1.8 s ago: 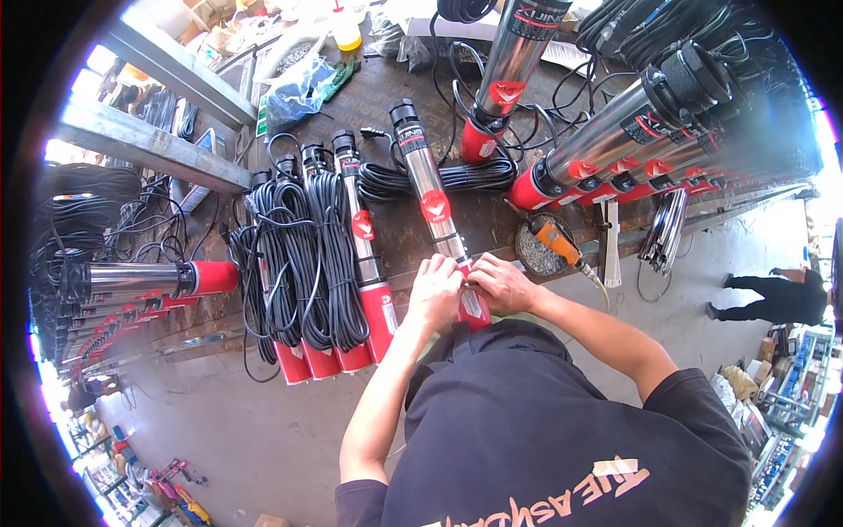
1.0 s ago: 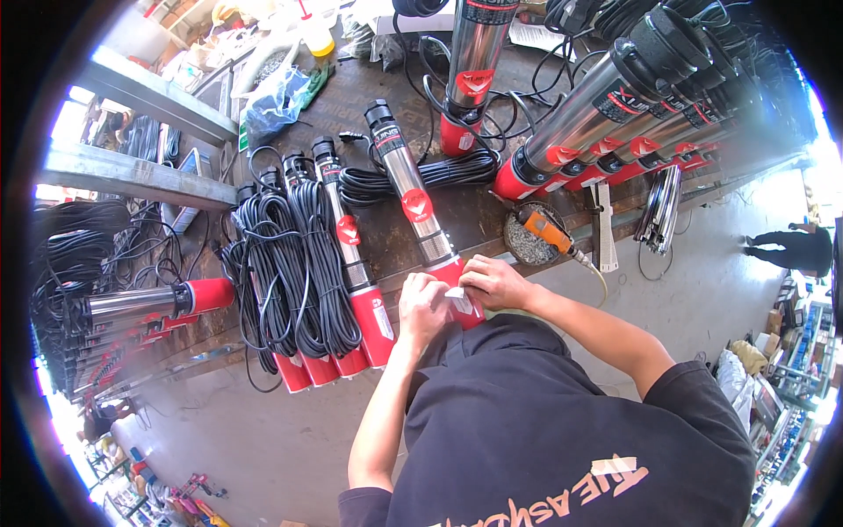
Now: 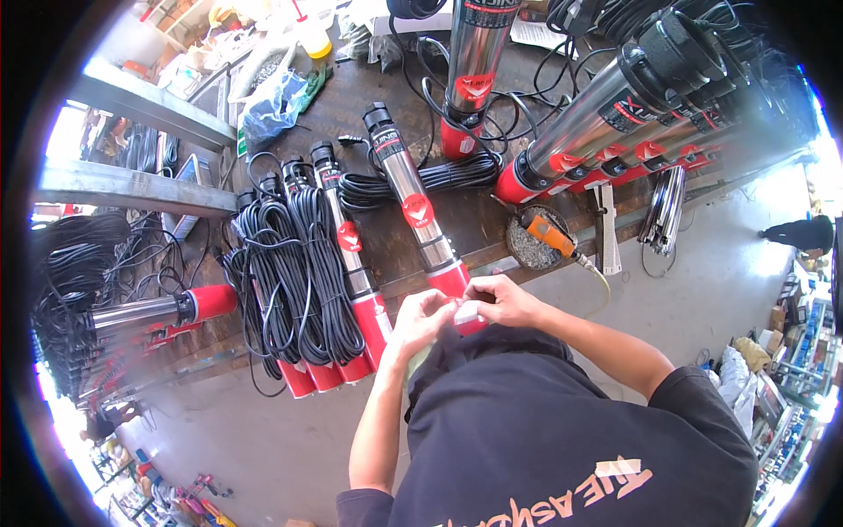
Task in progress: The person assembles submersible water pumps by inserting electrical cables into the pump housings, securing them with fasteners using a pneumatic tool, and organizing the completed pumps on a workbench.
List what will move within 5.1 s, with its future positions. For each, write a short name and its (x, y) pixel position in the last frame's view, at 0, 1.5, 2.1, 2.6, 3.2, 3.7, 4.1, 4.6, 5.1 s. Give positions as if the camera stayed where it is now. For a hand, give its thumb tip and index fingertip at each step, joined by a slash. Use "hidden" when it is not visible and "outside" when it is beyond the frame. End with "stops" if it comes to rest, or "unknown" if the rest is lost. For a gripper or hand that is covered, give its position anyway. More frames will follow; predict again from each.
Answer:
white label sticker: (466, 312) (456, 292) (463, 301) stops
left hand: (455, 307)/(452, 308) (447, 286)/(443, 293) (454, 300)/(439, 309) (455, 294)/(428, 273) (439, 244)/(428, 240) (453, 245)/(426, 231) (457, 247)/(432, 234) (450, 242)/(432, 232) (465, 252)/(412, 251)
right hand: (470, 308)/(467, 302) (465, 286)/(467, 283) (468, 302)/(486, 294) (466, 309)/(476, 277) (448, 280)/(459, 264) (453, 317)/(467, 252) (450, 323)/(485, 268) (432, 269)/(466, 220) (457, 336)/(483, 294)

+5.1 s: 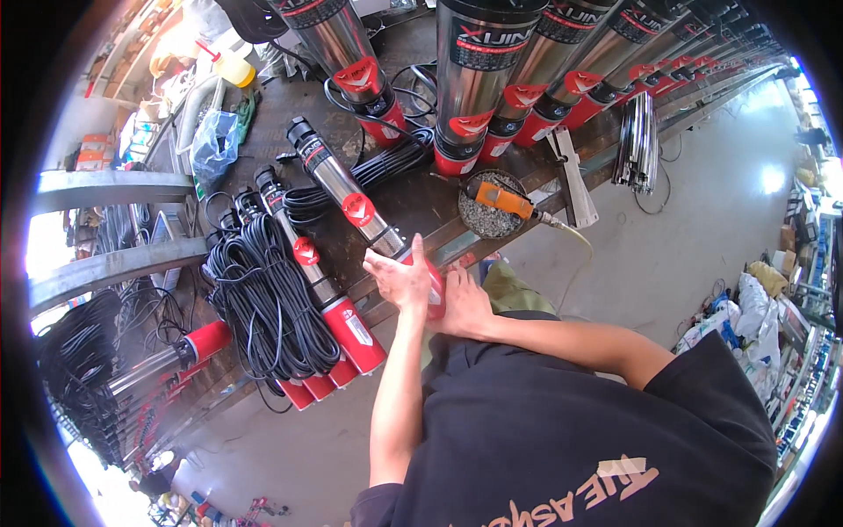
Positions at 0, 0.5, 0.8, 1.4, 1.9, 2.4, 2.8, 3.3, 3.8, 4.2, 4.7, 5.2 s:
orange pneumatic screwdriver: (503, 200) (503, 200) (511, 191) (626, 281) (628, 287) (602, 283) (406, 241) (297, 173) (305, 108) (291, 102) stops
left hand: (419, 235)/(368, 246) (353, 260)/(356, 265) (490, 267)/(483, 259) (519, 194)/(515, 200) (449, 190)/(448, 185) (453, 192)/(455, 188) (361, 216)/(377, 214) (325, 167)/(331, 168) (328, 140)/(330, 133) (289, 159)/(292, 157) (261, 140)/(252, 139) (516, 185)/(517, 163)
right hand: (432, 321)/(451, 272) (459, 224)/(460, 234) (497, 163)/(470, 178) (644, 266)/(634, 190) (601, 263)/(612, 222) (561, 248)/(571, 222) (382, 205)/(388, 182) (294, 162)/(286, 138) (302, 111)/(296, 99) (294, 110)/(288, 102) (287, 119)/(283, 114) (291, 117)/(283, 106)

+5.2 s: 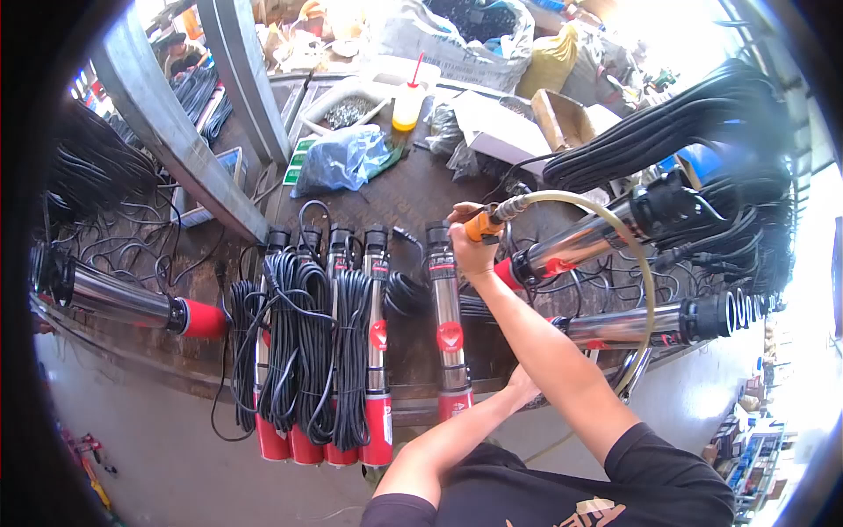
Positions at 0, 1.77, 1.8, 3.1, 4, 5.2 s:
steel submersible pump with red base: (449, 335) (449, 335) (449, 335) (456, 337) (401, 341) (441, 376)
orange pneumatic screwdriver: (483, 224) (475, 243) (475, 241) (464, 268) (537, 373) (552, 381)
left hand: (558, 374)/(563, 358) (445, 252)/(447, 254) (445, 252)/(447, 252) (478, 363)/(435, 343) (411, 361)/(378, 345) (424, 389)/(395, 376)
right hand: (454, 223)/(458, 209) (456, 235)/(459, 225) (456, 232)/(459, 222) (431, 254)/(438, 236) (534, 351)/(512, 353) (621, 371)/(625, 377)

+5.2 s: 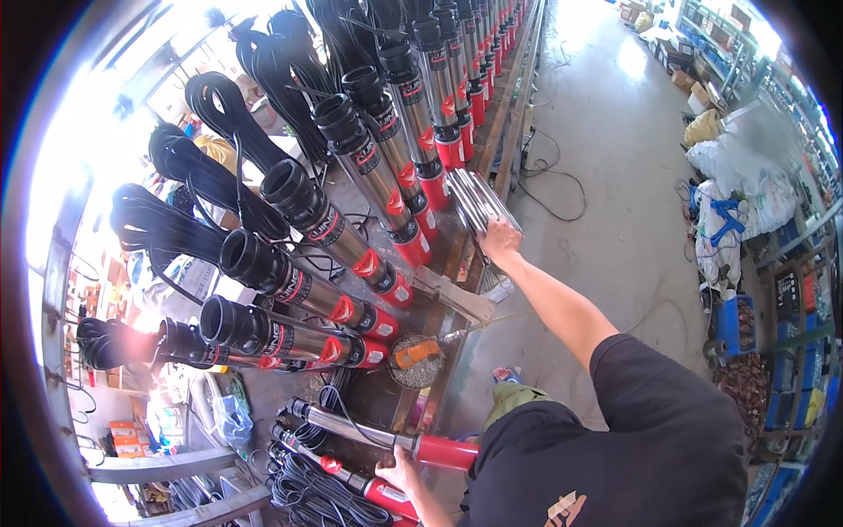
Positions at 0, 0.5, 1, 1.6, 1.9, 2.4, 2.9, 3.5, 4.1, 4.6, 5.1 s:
long steel cable guard strip: hidden hidden (462, 263) (418, 456) (420, 464) (391, 417) outside (303, 429) (211, 371) (299, 379) (323, 400)
black pump power cable: (337, 391) (337, 391) (337, 391) (337, 391) (337, 391) (341, 388) (347, 385) (263, 407) (321, 401) (347, 369) (348, 366)
left hand: (398, 446)/(386, 457) (394, 474)/(383, 483) (430, 428)/(404, 420) (402, 432)/(396, 428) (398, 441)/(397, 444) (301, 401)/(308, 401) (330, 368)/(325, 366) (253, 443)/(253, 441) (282, 430)/(286, 422) (292, 385)/(293, 382) (289, 386)/(295, 388)
right hand: (480, 232)/(492, 226) (478, 220)/(480, 223) (475, 272)/(486, 280) (398, 440)/(385, 421) (391, 447)/(391, 437) (407, 444)/(416, 437) outside (327, 486)/(337, 485) (206, 384)/(211, 390) (302, 394)/(301, 388) (315, 409)/(323, 395)

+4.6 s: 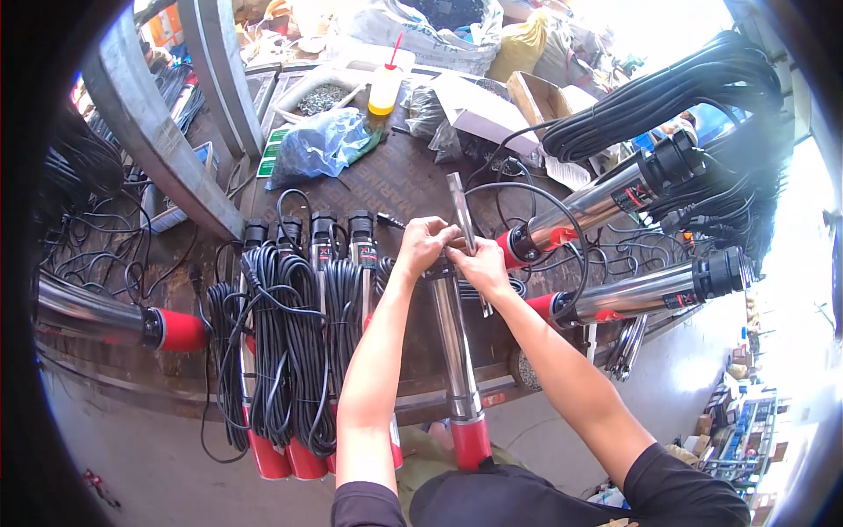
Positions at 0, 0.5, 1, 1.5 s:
long steel cable guard strip: (470, 242) (476, 289) (457, 337) (450, 340)
left hand: (451, 233)/(452, 230) (440, 225)/(437, 233) (439, 223)/(438, 232) (449, 302)/(423, 302)
right hand: (452, 251)/(452, 245) (469, 286)/(470, 283) (454, 338)/(463, 315) (453, 343)/(463, 317)

